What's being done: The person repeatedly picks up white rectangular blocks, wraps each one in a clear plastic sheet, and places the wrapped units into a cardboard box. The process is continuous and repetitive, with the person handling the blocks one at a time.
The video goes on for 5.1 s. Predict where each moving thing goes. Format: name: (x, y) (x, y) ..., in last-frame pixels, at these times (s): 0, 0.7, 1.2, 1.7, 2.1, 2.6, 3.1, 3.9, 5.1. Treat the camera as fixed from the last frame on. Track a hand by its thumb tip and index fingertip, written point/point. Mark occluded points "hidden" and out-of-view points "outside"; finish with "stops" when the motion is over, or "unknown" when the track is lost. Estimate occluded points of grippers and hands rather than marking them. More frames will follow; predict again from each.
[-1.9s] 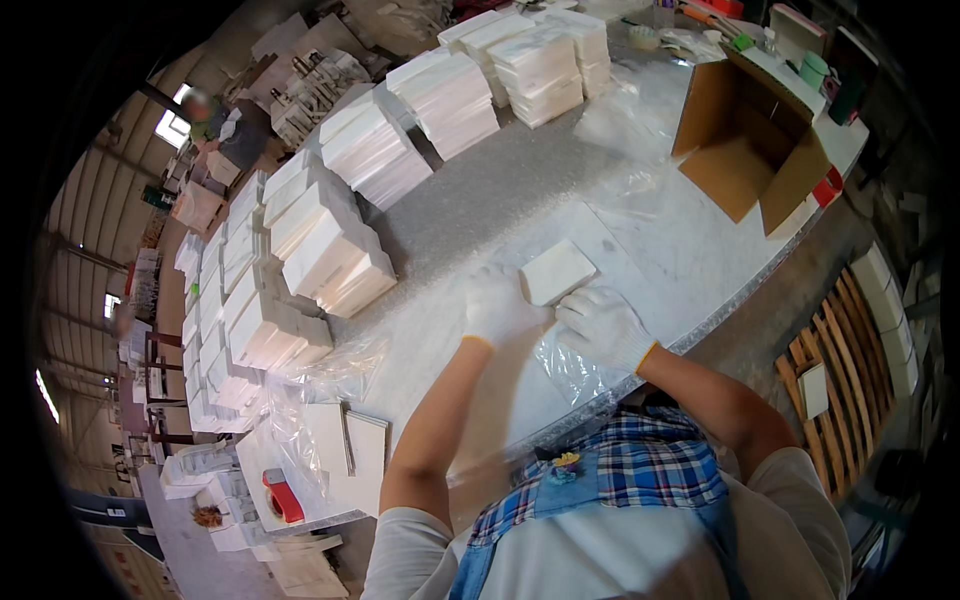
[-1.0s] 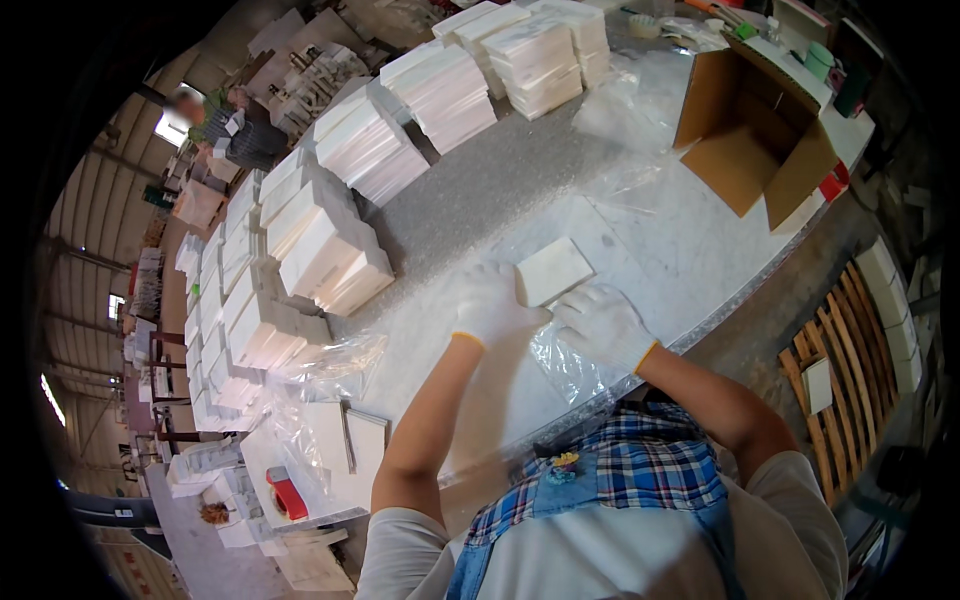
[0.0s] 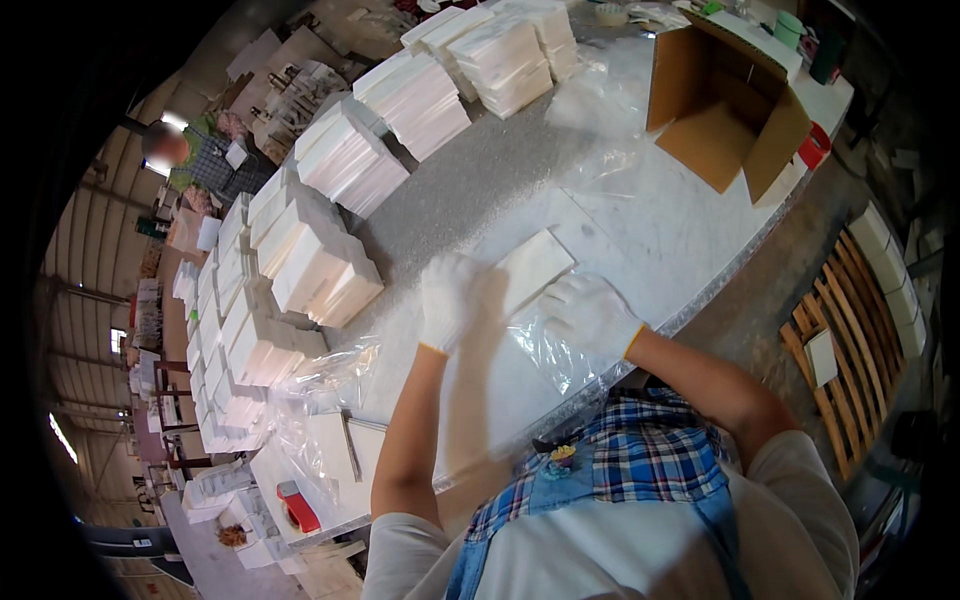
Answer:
white rectangular block: hidden hidden hidden hidden hidden hidden (302, 266) (290, 274) (371, 257)
left hand: (480, 276)/(474, 272) (533, 313)/(531, 296) (517, 313)/(509, 301) (512, 310)/(496, 280) (535, 296)/(529, 254) (535, 293)/(533, 256) (539, 284)/(532, 253) (348, 269)/(315, 254) (400, 279)/(361, 274)
right hand: (553, 322)/(552, 308) (534, 233)/(506, 217) (564, 271)/(552, 259) (560, 289)/(548, 262) (561, 294)/(551, 264) (569, 311)/(554, 280) stops

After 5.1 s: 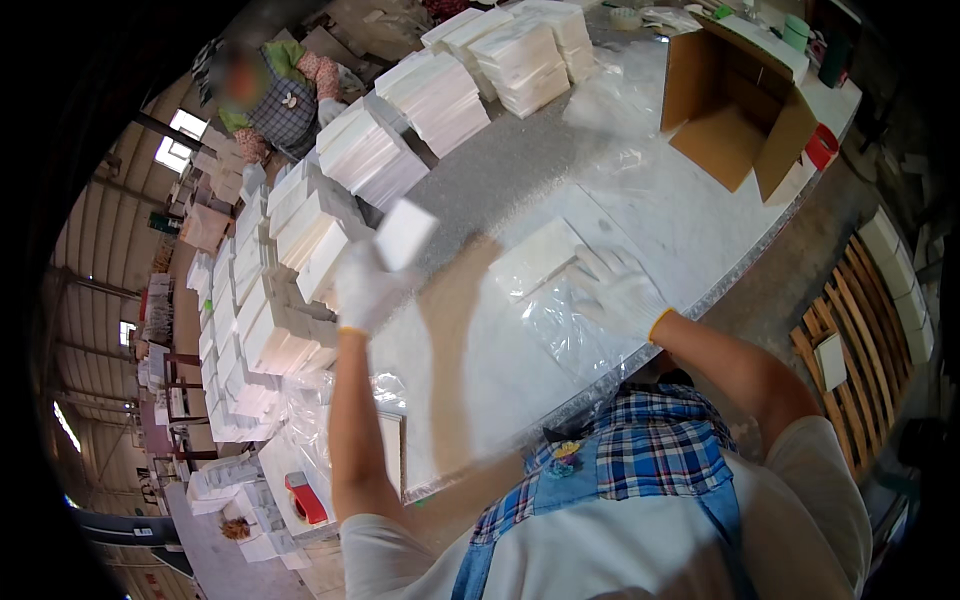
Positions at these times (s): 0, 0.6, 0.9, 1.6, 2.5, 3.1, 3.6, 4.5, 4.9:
white rectangular block: (393, 244) (544, 254) (545, 251) (525, 271) stops
clear plastic sheet: (562, 307) (562, 307) (562, 307) (569, 335) (518, 231) (515, 224) (538, 256) stops
left hand: (419, 269)/(380, 263) (550, 284)/(512, 251) (547, 281)/(511, 246) (554, 342)/(555, 337) (510, 264)/(507, 251) (505, 242)/(508, 241) (500, 259)/(504, 264) (348, 284)/(312, 272) (338, 291)/(308, 262)
right hand: (583, 304)/(576, 272) (593, 293)/(590, 266) (613, 329)/(621, 290) (640, 358)/(630, 356) (523, 179)/(505, 182) (535, 216)/(537, 214) (552, 229)/(556, 224) (559, 228)/(567, 224) (559, 227)/(565, 222)

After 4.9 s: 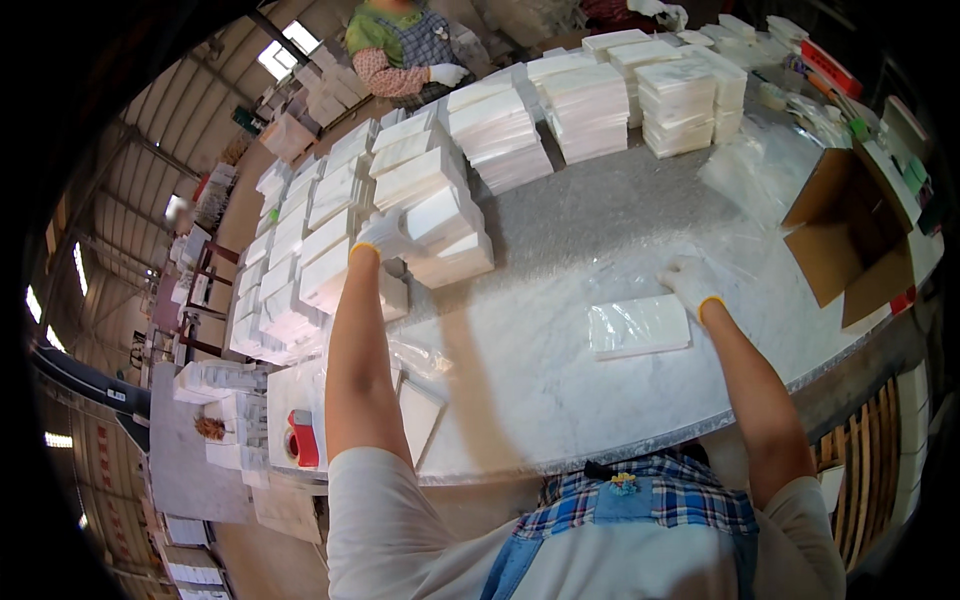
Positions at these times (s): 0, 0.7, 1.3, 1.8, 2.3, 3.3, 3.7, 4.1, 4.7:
white rectangular block: (427, 214) (428, 223) (436, 214) (601, 303) (645, 314) stops
clear plastic sheet: (633, 300) (632, 297) (634, 298) (639, 278) (634, 264) (631, 214) (668, 308) (645, 357) (643, 369)
left hand: (424, 255)/(399, 214) (431, 257)/(399, 222) (432, 250)/(410, 224) (587, 329)/(565, 295) (634, 354)/(613, 295) (605, 214)/(605, 204) (626, 349)/(608, 274) (637, 422)/(643, 399) (621, 450)/(621, 446)
right hand: (661, 277)/(666, 274) (660, 276)/(667, 274) (663, 279)/(668, 276) (656, 277)/(664, 271) (652, 272)/(655, 276) (665, 163)/(664, 157) (773, 317)/(745, 277) (719, 343)/(697, 340) (678, 420)/(667, 403)

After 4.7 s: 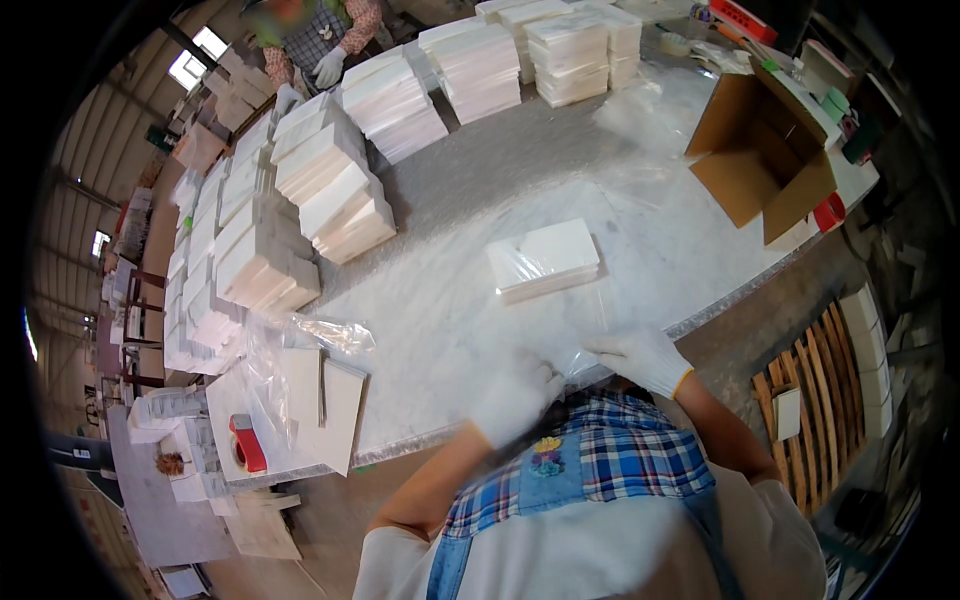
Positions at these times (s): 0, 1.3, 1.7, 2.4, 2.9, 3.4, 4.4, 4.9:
white rectangular block: (331, 199) (337, 199) (350, 194) (412, 206) (546, 245) (551, 246) (542, 249) (542, 249)
clear plastic sheet: (557, 307) (557, 306) (557, 304) (554, 303) (561, 322) (562, 323) (548, 293) (544, 225)
left hand: (550, 393)/(549, 389) (346, 225)/(320, 212) (353, 228)/(330, 192) (416, 245)/(392, 216) (540, 284)/(511, 225) (540, 283)/(518, 222) (488, 302)/(490, 245) (503, 219)/(507, 223)
right hand: (603, 354)/(589, 339) (605, 358)/(596, 348) (604, 357)/(594, 349) (599, 359)/(588, 348) (598, 359)/(585, 349) (597, 360)/(585, 350) (614, 293)/(592, 284) (580, 165)/(568, 164)

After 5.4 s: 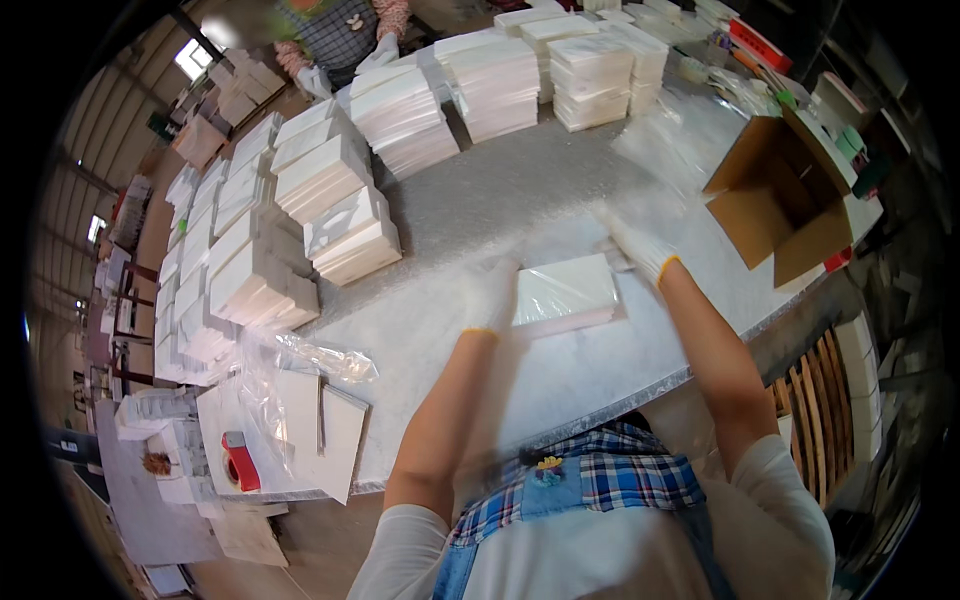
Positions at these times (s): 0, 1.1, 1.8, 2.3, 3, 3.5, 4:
white rectangular block: (338, 222) (356, 215) (360, 213) (554, 273) (558, 283) stops
clear plastic sheet: (558, 265) (557, 269) (547, 273) (552, 255) (540, 249) (553, 269) (560, 294)
left hand: (514, 256)/(520, 266) (338, 228)/(330, 240) (372, 233)/(351, 217) (537, 308)/(522, 253) (494, 239)/(483, 248) (505, 282)/(512, 271) (546, 306)/(532, 263)
right hand: (595, 215)/(601, 223) (581, 247)/(573, 226) (575, 246)/(564, 226) (571, 246)/(563, 228) (548, 212)/(546, 179) (592, 258)/(573, 211) (602, 323)/(581, 312)

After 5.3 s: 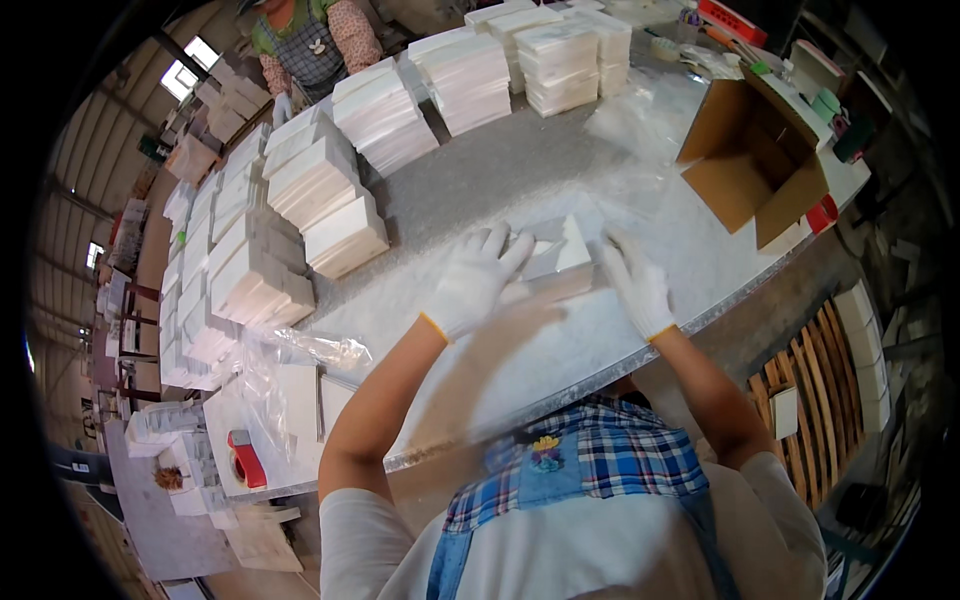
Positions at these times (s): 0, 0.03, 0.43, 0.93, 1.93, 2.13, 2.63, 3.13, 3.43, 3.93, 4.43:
white rectangular block: (540, 255) (541, 255) (528, 262) (540, 291) (559, 307) (567, 301) (465, 343) (459, 334) (445, 315) (546, 348) (604, 288)
clear plastic sheet: (543, 264) (544, 264) (531, 270) (539, 294) (562, 311) (573, 304) (465, 343) (462, 335) (448, 316) (546, 348) (605, 293)
left hand: (517, 277)/(516, 235) (510, 271)/(507, 233) (494, 243)/(495, 250) (533, 317)/(499, 288) (562, 356)/(531, 259) (574, 339)/(558, 257) (470, 367)/(455, 331) (479, 381)/(454, 315) (461, 365)/(451, 329) (520, 353)/(534, 334) (594, 285)/(595, 266)
right hand: (603, 256)/(608, 231) (601, 249)/(604, 226) (547, 229)/(558, 226) (571, 312)/(587, 237) (593, 346)/(599, 251) (592, 342)/(594, 248) (458, 379)/(417, 315) (494, 377)/(471, 271) (464, 358)/(453, 274) (696, 243)/(727, 213) (772, 218)/(779, 239)

